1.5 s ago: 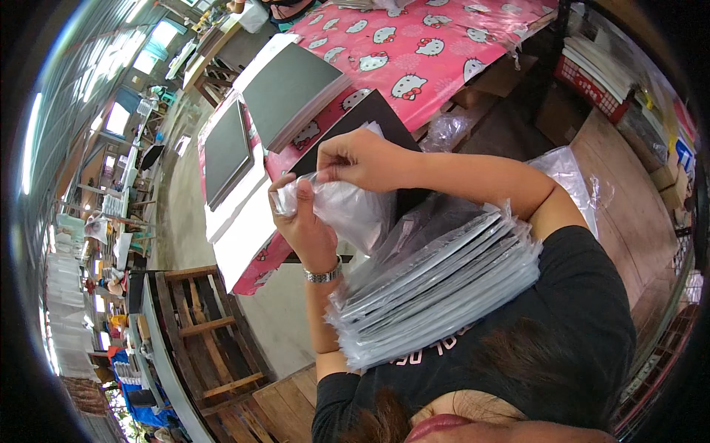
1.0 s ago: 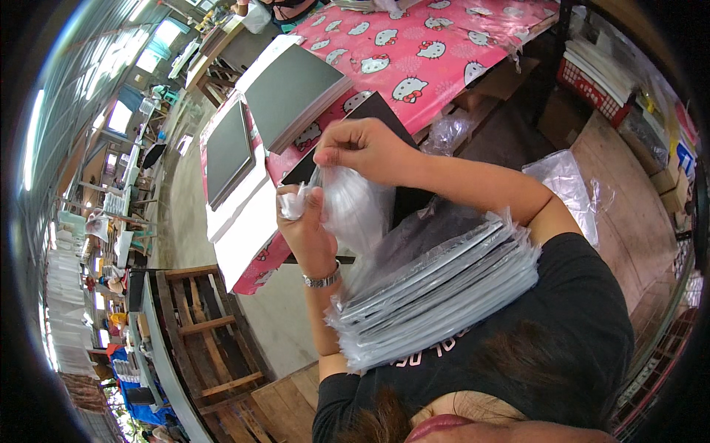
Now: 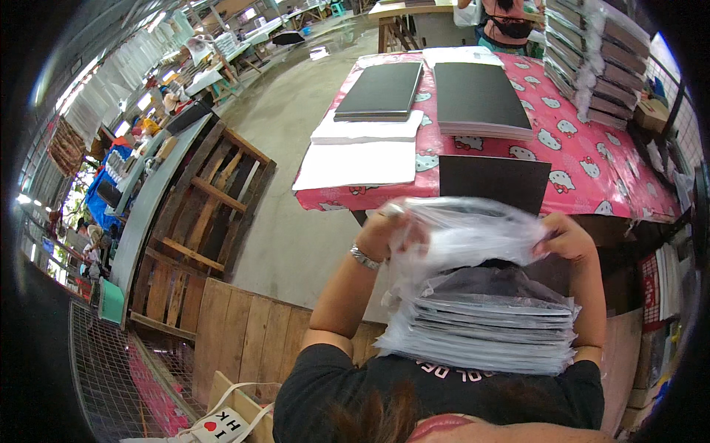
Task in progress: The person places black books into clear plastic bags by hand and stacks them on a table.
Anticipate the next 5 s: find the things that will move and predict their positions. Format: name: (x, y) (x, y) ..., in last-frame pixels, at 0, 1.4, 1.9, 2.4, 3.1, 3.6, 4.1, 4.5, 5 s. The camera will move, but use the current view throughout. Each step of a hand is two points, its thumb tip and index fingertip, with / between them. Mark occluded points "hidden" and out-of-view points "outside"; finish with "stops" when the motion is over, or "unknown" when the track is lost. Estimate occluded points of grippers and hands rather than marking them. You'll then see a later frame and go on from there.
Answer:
bunch of clear plastic bags: (416, 253) (434, 238) (383, 289) (397, 286) (465, 225) (468, 222) (443, 229) (414, 249) (429, 276)
thin black book: (494, 188) (493, 235) (490, 267) (489, 273) (498, 293) hidden hidden hidden hidden
clear plastic bag: (472, 233) (497, 209) (491, 257) (489, 270) (498, 291) hidden hidden hidden hidden
clear plastic bag: hidden hidden hidden hidden (479, 231) (481, 226) (466, 230) (470, 241) (508, 237)
left hand: (408, 228)/(427, 227) (435, 196)/(434, 179) (438, 253)/(434, 250) (418, 266)/(415, 268) (469, 202)/(477, 177) (467, 186)/(464, 178) (411, 166)/(425, 178) (405, 212)/(416, 221) (438, 284)/(449, 270)
right hand: (538, 239)/(529, 231) (555, 214)/(550, 204) (552, 249)/(549, 242) (526, 267)/(528, 270) (487, 202)/(486, 155) (481, 174)/(488, 182) (493, 272)/(487, 268) (544, 236)/(535, 225) (571, 184)/(561, 184)

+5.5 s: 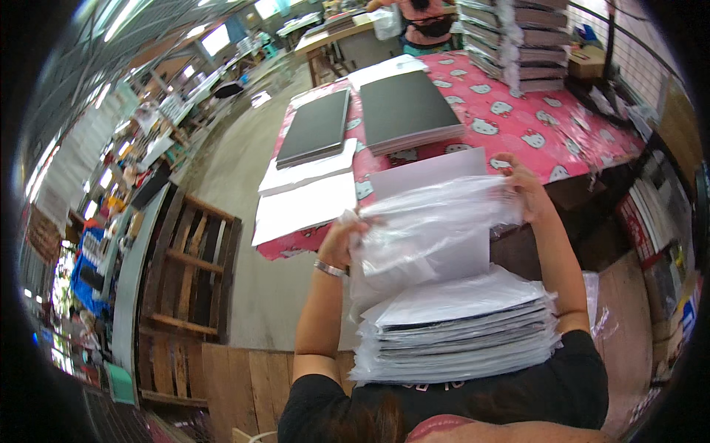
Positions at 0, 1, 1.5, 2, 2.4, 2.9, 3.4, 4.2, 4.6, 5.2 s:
stack of plastic-wrapped books: (457, 332) (457, 332) (454, 336) (461, 327) (465, 317) (578, 239) (508, 83) (504, 51) (528, 60) (513, 64)
bunch of clear plastic bags: (383, 260) hidden hidden hidden (302, 348) (373, 311) (353, 191) (386, 197) (408, 199) (406, 198)
thin white-faced book: (433, 210) (440, 227) (437, 288) hidden hidden hidden hidden hidden hidden hidden
clear plastic bag: (438, 213) (439, 227) (437, 287) hidden hidden hidden hidden hidden hidden hidden
left hand: (367, 225)/(373, 211) (399, 276)/(403, 264) (397, 295)/(399, 279) (347, 328)/(347, 304) (368, 333)/(355, 300) (391, 234)/(357, 203) (388, 99)/(368, 83) (395, 94)/(382, 102) (428, 106)/(409, 104) (426, 112)/(412, 104)
right hand: (506, 179)/(496, 160) (497, 246)/(490, 245) (488, 282)/(484, 279) (523, 303)/(510, 265) (526, 350)/(525, 262) (510, 213)/(530, 167) (471, 58)/(478, 37) (467, 61)/(482, 41) (495, 95)/(515, 73) (505, 166)/(503, 155)

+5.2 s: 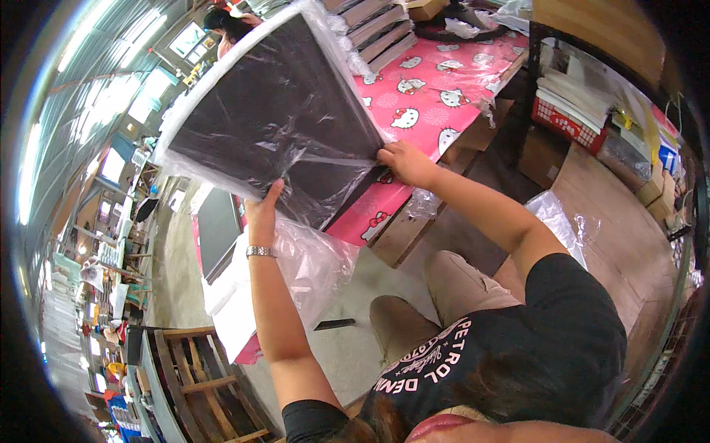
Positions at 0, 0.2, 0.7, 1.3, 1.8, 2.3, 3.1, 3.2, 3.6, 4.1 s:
stack of plastic-wrapped books: (277, 120) (275, 121) (281, 135) (270, 125) (303, 160) outside outside outside outside outside
bunch of clear plastic bags: (311, 266) (294, 256) (275, 239) (289, 237) (290, 277) (251, 72) (300, 28) (287, 28) (301, 39) (314, 38)
left hand: (277, 180)/(266, 175) (254, 174)/(244, 171) (218, 141)/(215, 153) (265, 179)/(243, 168) (314, 220)/(304, 206) (252, 25)/(246, 27) outside/(270, 8) outside/(256, 10) (270, 2)/(278, 13) (277, 2)/(285, 15)
right hand: (391, 167)/(382, 157) (395, 160)/(383, 152) (217, 69)/(212, 28) (313, 100)/(320, 68) (361, 155)/(367, 135) outside outside outside outside outside

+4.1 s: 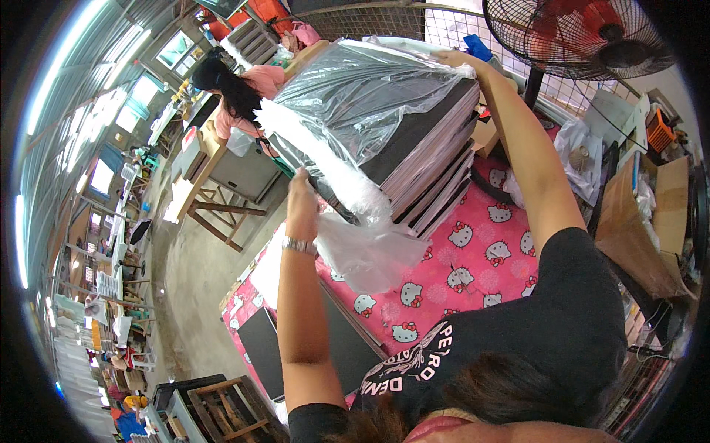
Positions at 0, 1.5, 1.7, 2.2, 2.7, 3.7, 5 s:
stack of plastic-wrapped books: (372, 111) (350, 116) (349, 113) (359, 96) (359, 96) hidden hidden
bunch of clear plastic bags: (366, 253) (363, 254) (366, 255) (362, 285) (320, 437) (377, 422) (414, 428)
stack of black books: (338, 341) (338, 341) (338, 341) (338, 341) (338, 341) (330, 345) (400, 386)
left hand: (299, 170)/(309, 177) (307, 196)/(301, 162) (314, 195)/(307, 160) (302, 279)/(309, 268) outside/(274, 432) (331, 391)/(335, 389) (412, 411)/(402, 406)
right hand: (434, 62)/(430, 56) (388, 70)/(393, 76) (394, 70)/(396, 77) (452, 62)/(449, 57) (403, 107)/(399, 116) (372, 351)/(380, 332) (447, 383)/(440, 366)

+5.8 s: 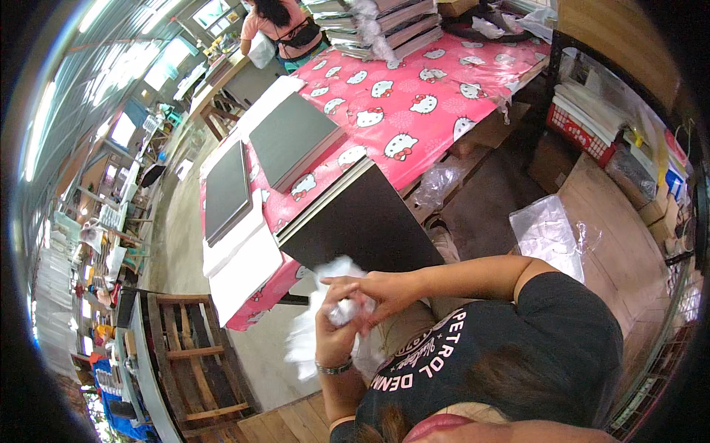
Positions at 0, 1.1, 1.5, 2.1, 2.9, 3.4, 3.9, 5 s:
bunch of clear plastic bags: (327, 321) (347, 287) (367, 294) (374, 285) (370, 285) (384, 317) (347, 335) (351, 298)
clear plastic bag: hidden hidden (372, 286) (377, 276) (375, 277) (389, 290) (361, 303) (346, 237)
left hand: (366, 316)/(353, 286) (320, 257)/(305, 245) (343, 271)/(338, 273) (352, 264)/(341, 265) (350, 270)/(329, 257) (350, 327)/(356, 325) (298, 333)/(314, 317) (297, 272)/(280, 255)
right hand: (367, 325)/(333, 282) (345, 263)/(334, 226) (362, 253)/(360, 247) (366, 241)/(370, 244) (357, 250)/(362, 251) (394, 258)/(393, 267) (406, 265)/(410, 266) (400, 190)/(378, 170)

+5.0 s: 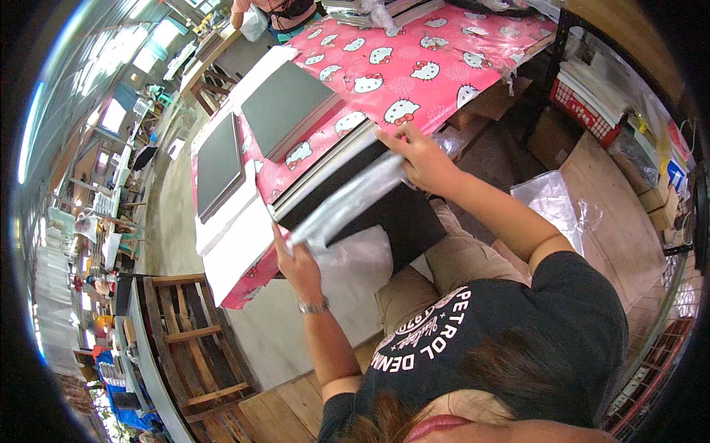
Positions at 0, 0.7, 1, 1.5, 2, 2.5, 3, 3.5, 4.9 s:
bunch of clear plastic bags: (349, 271) (371, 327) (372, 333) (349, 310) (352, 262) (358, 257) (360, 319) (328, 303) hidden
thin black book: (377, 219) (396, 258) (376, 227) (430, 301) stops
clear plastic bag: (346, 205) (396, 258) (376, 227) (430, 301) stops
clear plastic bag: hidden hidden hidden hidden (363, 258) (368, 248) (381, 259) (356, 269) (407, 286)
thin white-faced book: hidden (347, 197) (347, 197) (347, 197) (347, 197) (347, 197) (347, 197) (347, 197) (408, 285)
left hand: (292, 245)/(273, 228) (354, 283)/(357, 283) (371, 283)/(374, 283) (350, 280)/(341, 264) (316, 236)/(309, 226) (330, 228)/(320, 218) (323, 303)/(324, 286) (294, 310)/(304, 289) (369, 291)/(372, 290)
right hand: (401, 156)/(379, 134) (444, 217)/(437, 214) (450, 232)/(446, 234) (395, 227)/(388, 216) (338, 208)/(338, 205) (336, 201)/(342, 201) (402, 203)/(394, 214) (408, 221)/(411, 222) (449, 228)/(442, 226)

